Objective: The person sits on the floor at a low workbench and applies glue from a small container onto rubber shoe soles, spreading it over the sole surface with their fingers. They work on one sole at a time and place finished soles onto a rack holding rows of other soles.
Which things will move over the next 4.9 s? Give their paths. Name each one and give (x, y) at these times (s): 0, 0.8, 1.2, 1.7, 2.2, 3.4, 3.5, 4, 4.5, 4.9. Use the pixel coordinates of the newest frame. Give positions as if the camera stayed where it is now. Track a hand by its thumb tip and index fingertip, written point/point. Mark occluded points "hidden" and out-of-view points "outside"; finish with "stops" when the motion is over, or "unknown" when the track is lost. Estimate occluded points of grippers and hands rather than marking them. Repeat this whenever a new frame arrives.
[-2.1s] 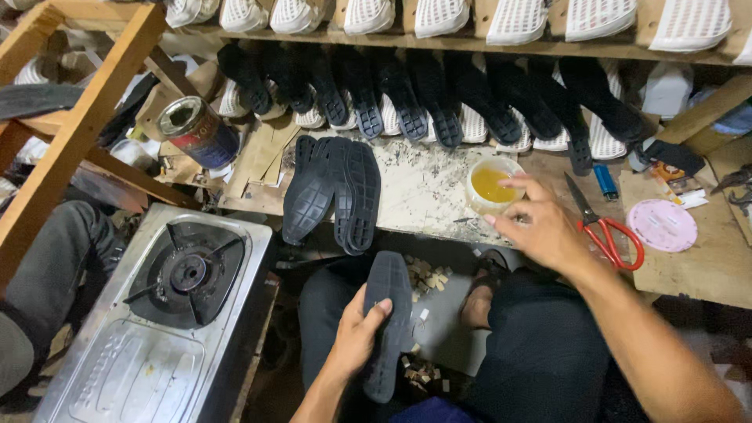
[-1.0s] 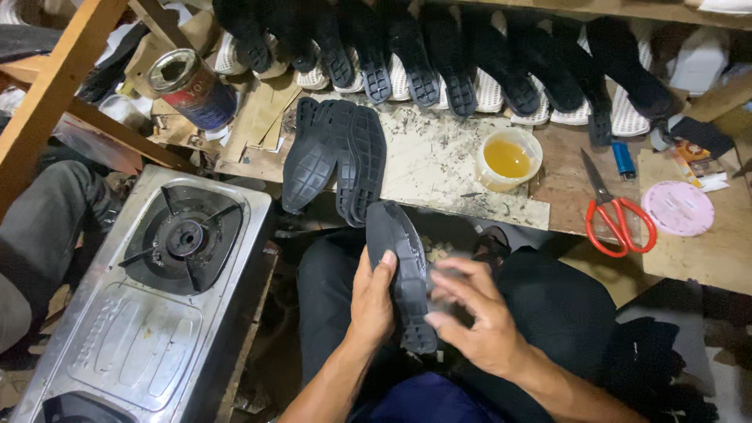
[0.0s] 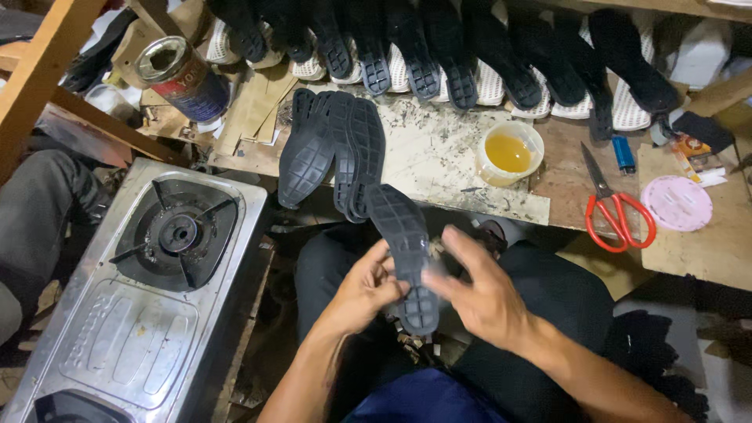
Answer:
black rubber shoe sole: (407, 256) (390, 226) (436, 294) (407, 270) (404, 280) (415, 274) (417, 278) (406, 289) (403, 281) (418, 286)
left hand: (406, 289)/(414, 238) (413, 277)/(400, 227) (399, 302)/(422, 261) (407, 292)/(408, 255) (402, 281)/(405, 243) (411, 290)/(419, 243) (408, 286)/(416, 241) (404, 297)/(410, 264) (399, 298)/(409, 254) (412, 304)/(426, 259)
right hand: (455, 283)/(429, 277) (446, 276)/(451, 229) (463, 254)/(464, 201) (481, 191)/(497, 154) (459, 252)/(452, 228) (453, 257)/(424, 252) (450, 262)/(420, 258) (485, 184)/(502, 148) (471, 243)/(468, 234) (459, 278)/(422, 266)

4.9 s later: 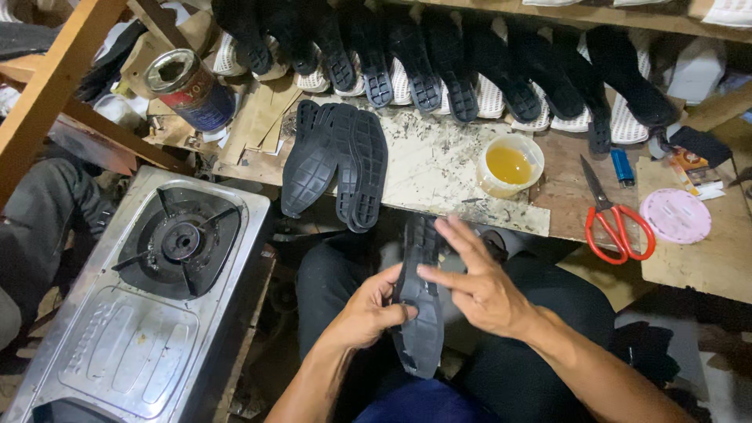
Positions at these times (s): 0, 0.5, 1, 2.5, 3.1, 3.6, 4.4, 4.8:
black rubber shoe sole: (419, 296) (413, 273) (398, 261) (384, 320) (389, 306) (391, 294) (371, 262) (373, 236)
left hand: (413, 314)/(427, 269) (413, 306)/(416, 260) (399, 290)/(399, 239) (363, 310)/(405, 271) (329, 281)/(405, 250) (334, 262)/(407, 235) (319, 234)/(359, 197) (325, 256)/(334, 213)
right hand: (460, 289)/(423, 276) (443, 294)/(432, 269) (452, 291)/(426, 288) (466, 229)/(468, 201) (437, 284)/(425, 253) (406, 325)/(393, 289) (395, 338)/(387, 301) (419, 303)/(422, 247)

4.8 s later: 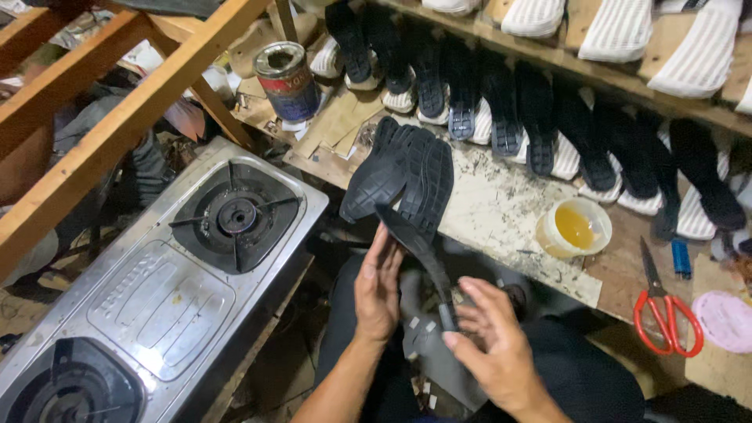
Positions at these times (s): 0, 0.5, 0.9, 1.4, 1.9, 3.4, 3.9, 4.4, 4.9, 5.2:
black rubber shoe sole: (425, 261) (461, 92) outside outside stops
black rubber shoe sole: (428, 188) (428, 188) (428, 188) (428, 188) (425, 193) (413, 308) (434, 340) (433, 328) (420, 307) (423, 305)
left hand: (369, 267)/(384, 227) (382, 282)/(385, 271) (384, 282)/(386, 274) (384, 283)/(386, 275) (382, 281)/(385, 273) (412, 294)/(416, 283) (432, 324)/(447, 310) (429, 300)/(441, 291) (406, 270)/(420, 266) (417, 287)/(424, 280)
right hand: (448, 339)/(464, 283) (492, 146)/(514, 84) outside (384, 110)/(383, 67) (421, 251)/(410, 199) (513, 301)/(511, 289) (492, 311)/(472, 288) (481, 335)/(464, 318) (464, 354)/(443, 344) (445, 347)/(461, 292)

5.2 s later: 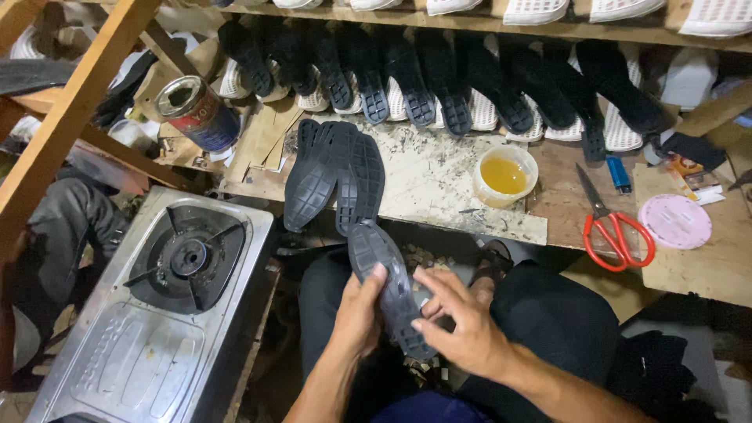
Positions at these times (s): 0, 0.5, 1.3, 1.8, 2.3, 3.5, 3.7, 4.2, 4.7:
black rubber shoe sole: (389, 289) (395, 300) (401, 304) (391, 295) (400, 304) (372, 254) (398, 259) (424, 307) (396, 303)
left hand: (383, 274)/(390, 264) (394, 306)/(399, 290) (402, 318)/(409, 277) (390, 302)/(398, 279) (396, 318)/(403, 283) (396, 279)/(378, 251) (395, 296)/(389, 268) (421, 330)/(430, 283) (397, 310)/(398, 277)
right hand: (418, 323)/(419, 267) (486, 205)/(502, 172) (447, 292)/(416, 291) (480, 241)/(471, 226) (497, 200)/(515, 194) (442, 294)/(435, 266) (448, 284)/(459, 224) (442, 277)/(433, 227) (488, 207)/(508, 178)

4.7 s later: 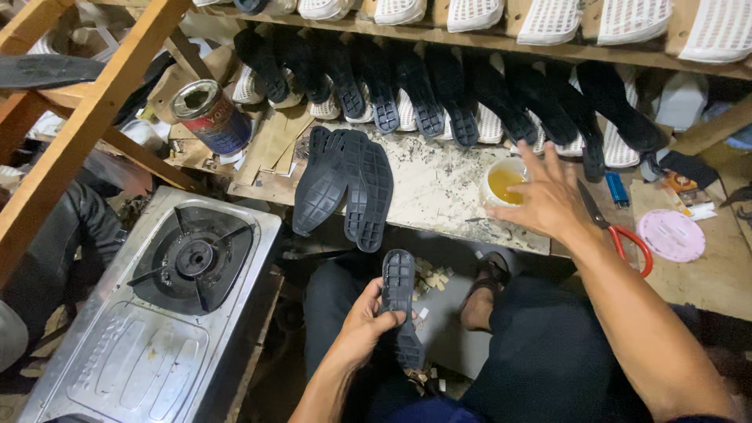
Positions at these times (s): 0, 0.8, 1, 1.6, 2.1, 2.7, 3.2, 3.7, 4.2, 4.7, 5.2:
black rubber shoe sole: (401, 309) (415, 313) (421, 313) (425, 300) (420, 300) (407, 305) (393, 302) (415, 304) (413, 302) (411, 300) (400, 284)
left hand: (400, 316)/(401, 284) (414, 311)/(421, 278) (420, 317)/(428, 286) (416, 313)/(429, 277) (407, 314)/(422, 268) (397, 317)/(404, 277) (387, 324)/(396, 282) (407, 329)/(420, 278) (408, 325)/(419, 279) (406, 322)/(416, 273) (398, 300)/(398, 257)
right hand: (490, 217)/(509, 190) (461, 280)/(431, 260) (465, 273)/(435, 251) (455, 286)/(430, 260) (456, 301)/(425, 295) (463, 265)/(461, 232) (499, 210)/(514, 194) (459, 316)/(432, 294) (469, 314)/(441, 314) (458, 312)/(430, 311) (454, 312)/(432, 307)

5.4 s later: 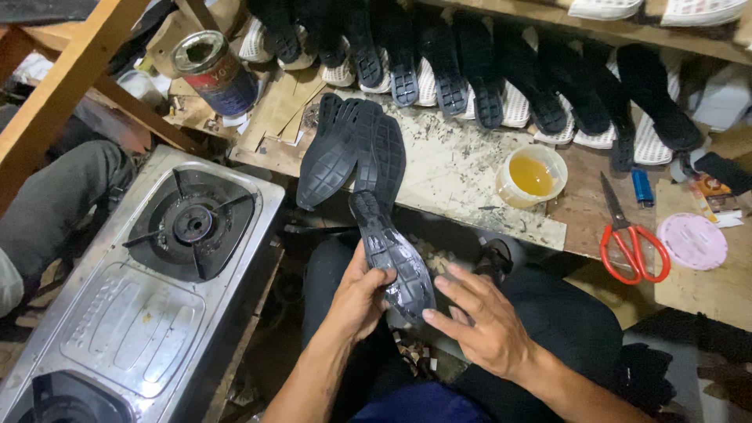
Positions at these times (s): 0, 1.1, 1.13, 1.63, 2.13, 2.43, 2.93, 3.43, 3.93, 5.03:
black rubber shoe sole: (391, 255) (402, 262) (400, 262) (413, 271) (429, 289) (432, 301) (398, 281) (410, 332) (399, 300) outside
left hand: (394, 276)/(393, 232) (398, 277)/(401, 236) (397, 275)/(399, 234) (408, 293)/(412, 241) (416, 316)/(434, 262) (415, 329)/(439, 276) (393, 301)/(407, 250) (393, 336)/(426, 310) (363, 308)/(371, 257) (370, 275)/(367, 260)
right hand: (450, 309)/(425, 309) (465, 293)/(437, 291) (464, 294)/(437, 295) (467, 293)/(436, 292) (467, 284)/(432, 278) (478, 275)/(443, 262) (464, 342)/(436, 337) (471, 319)/(417, 301) (468, 324)/(419, 288) outside

